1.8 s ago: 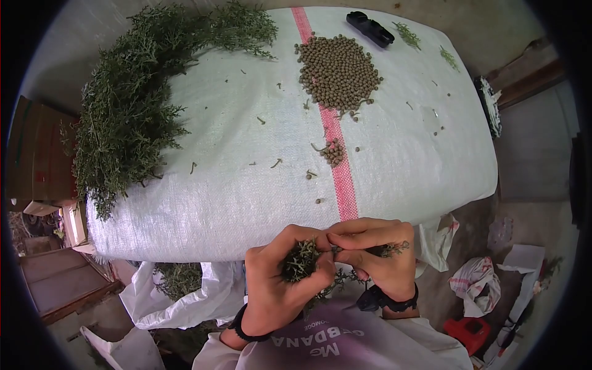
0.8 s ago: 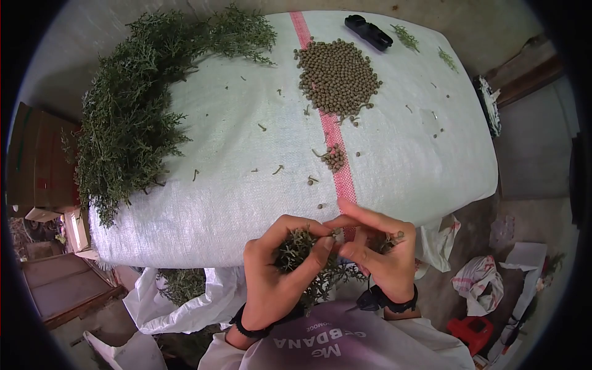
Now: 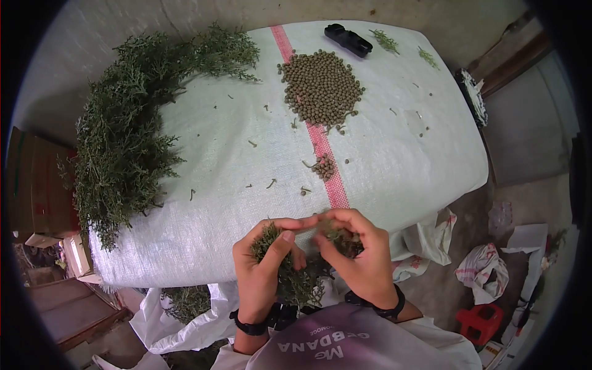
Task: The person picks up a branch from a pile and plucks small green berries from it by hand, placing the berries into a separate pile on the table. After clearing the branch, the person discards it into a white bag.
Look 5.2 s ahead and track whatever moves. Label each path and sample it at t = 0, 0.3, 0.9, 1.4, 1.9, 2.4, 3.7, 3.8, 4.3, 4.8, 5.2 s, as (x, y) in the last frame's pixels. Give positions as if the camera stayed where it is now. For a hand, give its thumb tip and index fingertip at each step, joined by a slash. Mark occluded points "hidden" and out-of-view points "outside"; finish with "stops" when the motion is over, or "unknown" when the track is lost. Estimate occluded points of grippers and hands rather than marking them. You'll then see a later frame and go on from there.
bunch of green cypress sprigs: (285, 266) (276, 272) (277, 268) (286, 279) (308, 279) (326, 286) (324, 285) (328, 282) (315, 291) (315, 285) (308, 291)
small bundle of sprigs with berries: (346, 240) (380, 222) (317, 200) (359, 258) (368, 278) (365, 292) (376, 275) (376, 276) (390, 268) (380, 270) (378, 258)
small round berry with stem: (303, 191) (303, 191) (301, 193) (309, 255) hidden hidden hidden hidden hidden hidden hidden
left hand: (286, 229)/(296, 224) (274, 238)/(282, 234) (288, 236)/(288, 224) (303, 259)/(297, 252) (327, 268)/(321, 263) (340, 252)/(338, 274) (339, 270)/(336, 267) (339, 268)/(334, 268) (317, 244)/(326, 256) (320, 243)/(332, 242) (294, 235)/(314, 230)
right hand: (325, 234)/(327, 217) (352, 212)/(349, 197) (316, 200)/(309, 192) (323, 258)/(323, 244) (340, 280)/(344, 265) (350, 279)/(355, 268) (351, 277)/(360, 268) (351, 278)/(361, 269) (381, 267)/(383, 258) (352, 262)/(353, 247) (344, 245)/(339, 232)

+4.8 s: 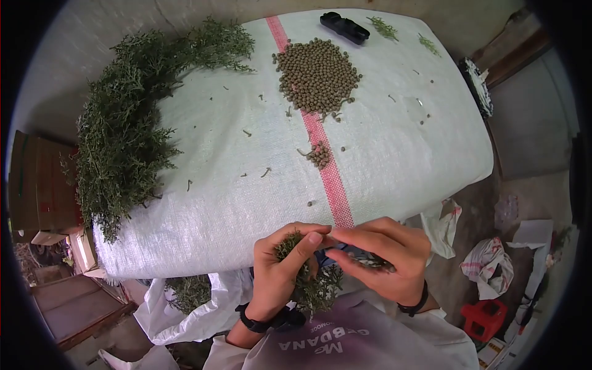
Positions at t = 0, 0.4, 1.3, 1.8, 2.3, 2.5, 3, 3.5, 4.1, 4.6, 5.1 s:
bunch of green cypress sprigs: (307, 276) (298, 282) (273, 251) (268, 261) (277, 266) (280, 266) (277, 268) (282, 272) (289, 274) (285, 269) (273, 259)
small bundle of sprigs with berries: (373, 262) (369, 249) (320, 274) (321, 278) (363, 263) (369, 250) (370, 248) (369, 248) (375, 250) (358, 257) (376, 242)
left hand: (312, 233)/(326, 231) (284, 223)/(305, 219) (259, 223)/(249, 206) (279, 237)/(278, 226) (284, 235)/(287, 226) (288, 240)/(286, 231) (304, 256)/(299, 248) (311, 256)/(305, 249) (315, 255)/(311, 246) (317, 248)/(318, 235) (233, 204)/(264, 209)
right hand: (345, 253)/(344, 237) (334, 234)/(327, 221) (307, 272)/(285, 251) (302, 276)/(287, 259) (319, 273)/(319, 251) (322, 256)/(325, 240) (326, 256)/(326, 237) (325, 257)/(327, 242) (332, 252)/(332, 240) (319, 269)/(320, 231) (375, 215)/(376, 220)

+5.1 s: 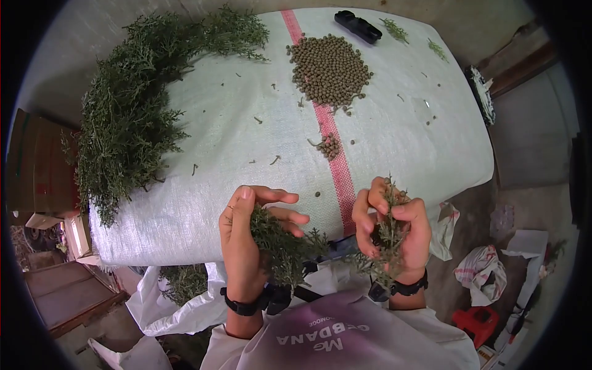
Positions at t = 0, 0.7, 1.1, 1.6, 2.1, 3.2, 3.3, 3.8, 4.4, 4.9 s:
bunch of green cypress sprigs: (282, 246) (281, 247) (261, 264) (272, 257) (271, 257) (292, 266) (294, 266) (303, 271) stops
small bundle of sprigs with berries: (388, 231) (342, 230) (390, 213) (350, 236) (355, 209) (371, 236) stops
small round berry: (317, 194) (317, 194) (317, 194) (317, 194) (317, 194) (318, 236) (323, 237) (325, 242) (326, 240) (325, 236)
left hand: (244, 188)/(274, 195) (240, 195)/(281, 206) (234, 208)/(260, 206) (293, 228)/(291, 211) (276, 224)/(278, 218) (308, 244)/(303, 238) (312, 246)/(307, 240) (313, 241)/(311, 242) (316, 241)/(312, 241) (315, 235)/(314, 238)
right hand: (388, 204)/(387, 210) (309, 234)/(312, 227) (349, 210)/(349, 204) (310, 247)/(314, 240) (333, 208)/(335, 197) (328, 237)/(323, 224) (331, 239)/(327, 224) (331, 248)/(336, 232) (332, 244)/(336, 231) (330, 239)/(334, 228)

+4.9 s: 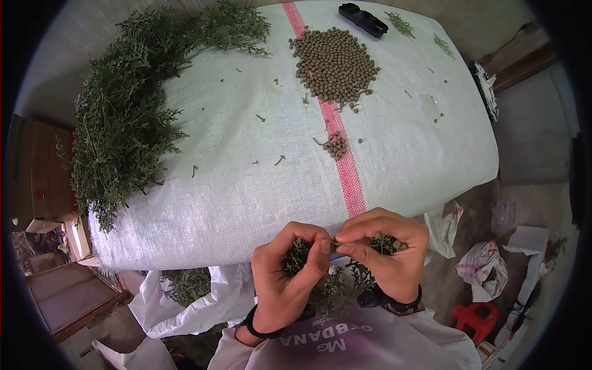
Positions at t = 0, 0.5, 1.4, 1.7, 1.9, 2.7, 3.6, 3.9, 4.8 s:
bunch of green cypress sprigs: (313, 276) (308, 265) (293, 265) (287, 267) (291, 261) (312, 256) (297, 260) (293, 259) (289, 252)
small bundle of sprigs with berries: (385, 244) (380, 243) (356, 237) (383, 226) (397, 231) (375, 226) (373, 248) (401, 159) (357, 129)
small round berry: (334, 242) (331, 238) (307, 214) hidden hidden hidden hidden hidden hidden
left hand: (324, 242)/(323, 245) (322, 235)/(321, 239) (290, 219)/(302, 214) (265, 207)/(286, 188) (259, 199)/(285, 178) (321, 232)/(303, 184) (293, 220)/(307, 207) (295, 217)/(301, 210) (287, 215)/(292, 216)
right hand: (339, 246)/(344, 235) (339, 241)/(339, 232) (309, 254)/(320, 218) (342, 238)/(351, 234) (356, 247)/(357, 233) (341, 228)/(348, 221) (343, 255)/(345, 241) (380, 160)/(383, 151) (345, 131)/(350, 125)

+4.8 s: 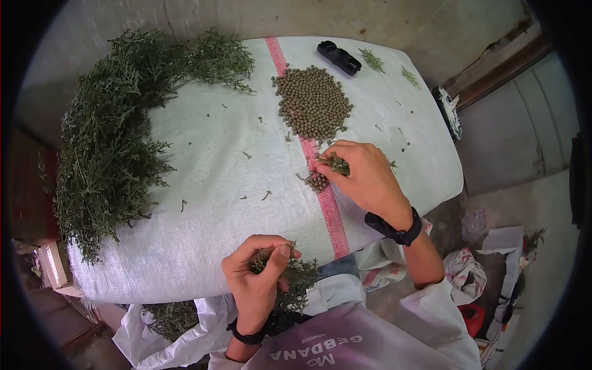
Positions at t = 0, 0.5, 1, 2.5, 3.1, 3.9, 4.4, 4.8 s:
bunch of green cypress sprigs: (287, 277) (300, 283) (325, 280) (316, 274) (316, 271) (311, 274) (283, 259) (286, 249)
small bundle of sprigs with berries: (337, 165) (390, 237) (389, 244) (380, 247) (378, 251) (390, 234) (340, 251) (331, 250)
small round berry: hidden (343, 242) (354, 248) (343, 240) (339, 241) hidden hidden hidden
left hand: (282, 245)/(286, 245) (309, 257)/(307, 257) (335, 252)/(333, 251) (336, 252)/(333, 246) (335, 253)/(331, 242) (309, 213)/(322, 208) (237, 202)/(271, 198) (281, 224)/(258, 182)
right hand: (326, 167)/(330, 161) (350, 243)/(341, 231) (356, 248)/(349, 239) (344, 245)/(341, 234) (342, 245)/(339, 234) (349, 255)/(356, 199) (320, 257)/(316, 236) (315, 260)/(316, 243)

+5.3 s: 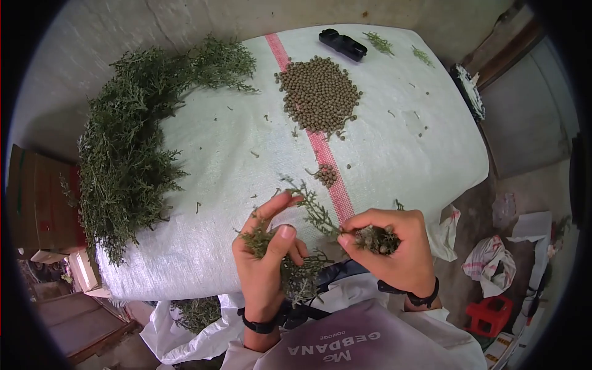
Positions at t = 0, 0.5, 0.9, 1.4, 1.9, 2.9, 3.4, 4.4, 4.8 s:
bunch of green cypress sprigs: (287, 264) (291, 262) (288, 268) (291, 257) (295, 241) (298, 262) (311, 262) stops
small bundle of sprigs with berries: (377, 240) (373, 265) (367, 266) (347, 162) (332, 171) (379, 246) (390, 249) (386, 256) (382, 256)
small round berry: hidden hidden hidden hidden hidden (332, 236) (346, 235) stops
left hand: (284, 222)/(280, 196) (290, 219)/(294, 208) (288, 231)/(292, 228) (297, 229)/(294, 223) (291, 215)/(292, 210) (320, 243)/(312, 235) (335, 243)/(325, 234) stops
right hand: (348, 240)/(352, 230) (341, 268)/(341, 259) (340, 274)/(338, 266) (347, 164)/(338, 152) (336, 176)/(325, 165) (337, 238)/(332, 229) (347, 237)/(344, 224) (345, 239)/(344, 225) (342, 238)/(342, 223)

